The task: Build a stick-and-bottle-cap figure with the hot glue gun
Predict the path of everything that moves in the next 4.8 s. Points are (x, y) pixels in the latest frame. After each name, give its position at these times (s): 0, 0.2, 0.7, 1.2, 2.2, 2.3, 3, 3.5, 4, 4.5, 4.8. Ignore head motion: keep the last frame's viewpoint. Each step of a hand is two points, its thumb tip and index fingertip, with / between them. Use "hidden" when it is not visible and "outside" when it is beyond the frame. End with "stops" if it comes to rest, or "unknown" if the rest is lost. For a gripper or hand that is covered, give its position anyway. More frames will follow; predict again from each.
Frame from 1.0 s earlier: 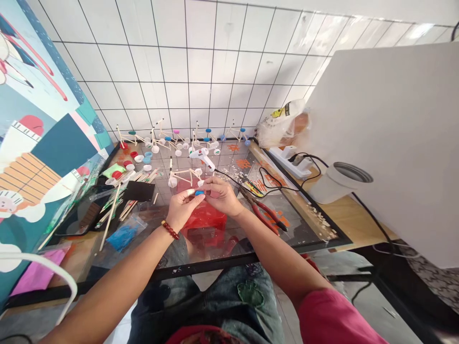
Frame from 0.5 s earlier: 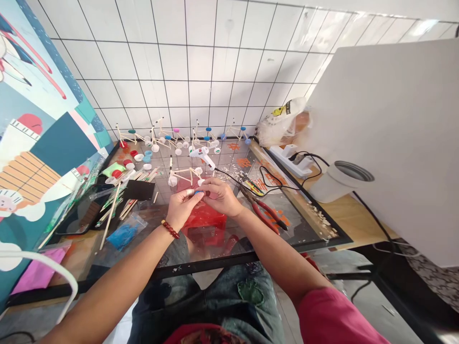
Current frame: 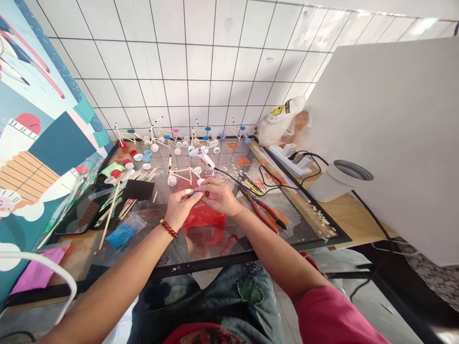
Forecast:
left hand: (204, 194)/(202, 194) (205, 193)/(202, 194) (195, 187)/(197, 186) (199, 190)/(198, 188) (199, 192)/(199, 188) (198, 191)/(198, 187) (197, 191)/(199, 189) (199, 192)/(200, 188) (196, 188)/(196, 186) (199, 190)/(196, 190) (199, 192)/(196, 191)

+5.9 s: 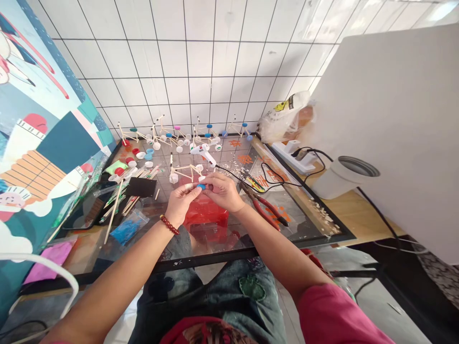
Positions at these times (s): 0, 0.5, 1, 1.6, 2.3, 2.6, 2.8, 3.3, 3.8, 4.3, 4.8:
left hand: (204, 189)/(201, 185) (199, 184)/(200, 190) (197, 185)/(195, 184) (198, 189)/(196, 183) (198, 189)/(197, 186) (195, 184)/(196, 181) (198, 186)/(199, 188) (203, 188)/(201, 185) (205, 190)/(203, 192) (204, 190)/(202, 190) (197, 185)/(196, 181)

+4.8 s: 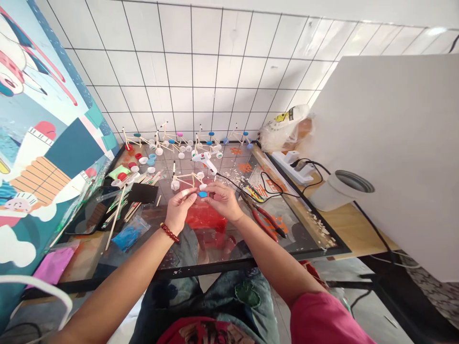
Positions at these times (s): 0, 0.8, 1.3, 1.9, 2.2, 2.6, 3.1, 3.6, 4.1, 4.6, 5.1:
left hand: (199, 194)/(198, 189) (199, 195)/(199, 193) (201, 196)/(200, 193) (198, 194)/(201, 193) (201, 194)/(204, 194) (198, 193)/(201, 194) (199, 194)/(201, 195) (200, 194)/(201, 198) stops

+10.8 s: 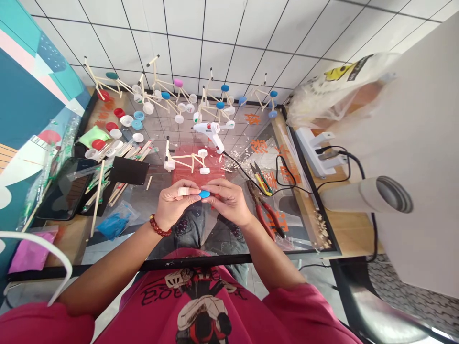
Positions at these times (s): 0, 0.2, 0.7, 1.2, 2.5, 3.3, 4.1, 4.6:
small blue clay piece: (204, 194) (205, 195) (205, 192) (198, 193) (200, 190) (200, 190) (203, 189) (211, 148)
left hand: (202, 198)/(199, 193) (203, 198)/(200, 193) (200, 194)/(199, 187) (204, 197)/(205, 194) (192, 184)/(199, 187) (200, 194)/(202, 188) (199, 194)/(200, 183) (160, 170)/(134, 142)
right hand: (202, 200)/(198, 189) (202, 201)/(198, 190) (203, 198)/(200, 189) (204, 197)/(195, 191) (203, 196)/(200, 189) (201, 197)/(202, 189) (202, 194)/(204, 187) (210, 153)/(212, 147)

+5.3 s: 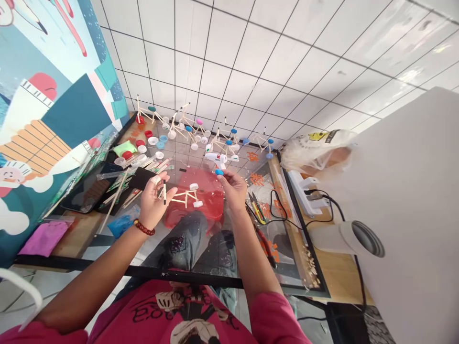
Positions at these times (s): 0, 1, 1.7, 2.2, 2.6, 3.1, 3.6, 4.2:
small blue clay piece: (219, 172) (202, 189) stops
stick tricycle frame with white cap wheels: (180, 198) (196, 195) stops
left hand: (178, 190)/(168, 175) (197, 195)/(197, 192) (198, 194)/(196, 195) stops
right hand: (218, 176)/(219, 172) (203, 193)/(203, 189) (205, 193)/(205, 186) (203, 194)/(202, 188) (202, 197)/(196, 189) (203, 197)/(195, 189) (203, 197)/(195, 189) (203, 198)/(199, 184)

